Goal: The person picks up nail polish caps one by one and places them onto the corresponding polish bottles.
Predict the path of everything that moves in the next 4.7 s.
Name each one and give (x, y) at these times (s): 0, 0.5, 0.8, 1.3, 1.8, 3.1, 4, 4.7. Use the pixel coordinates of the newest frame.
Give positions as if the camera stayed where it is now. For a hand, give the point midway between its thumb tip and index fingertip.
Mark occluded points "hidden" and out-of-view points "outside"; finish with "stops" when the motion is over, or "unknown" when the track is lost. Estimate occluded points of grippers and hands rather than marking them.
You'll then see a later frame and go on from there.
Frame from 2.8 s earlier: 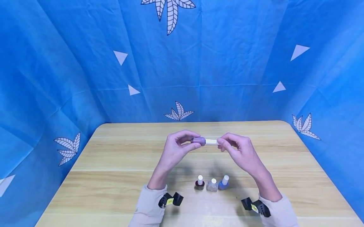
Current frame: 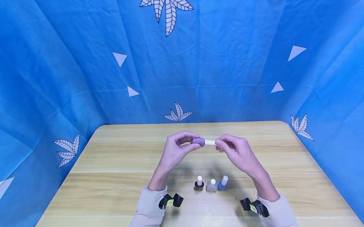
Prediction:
purple nail polish bottle: (198, 142) (197, 141) (197, 141) (198, 142) (199, 141) (190, 152) (184, 175) (186, 181)
white nail polish brush cap: (212, 143) (211, 142) (211, 142) (212, 143) (213, 142) (200, 149) (186, 170) (188, 176)
left hand: (198, 141) (196, 141) (196, 141) (197, 140) (198, 141) (189, 153) (181, 177) (182, 185)
right hand: (214, 144) (213, 142) (213, 144) (214, 145) (215, 144) (201, 149) (185, 170) (186, 178)

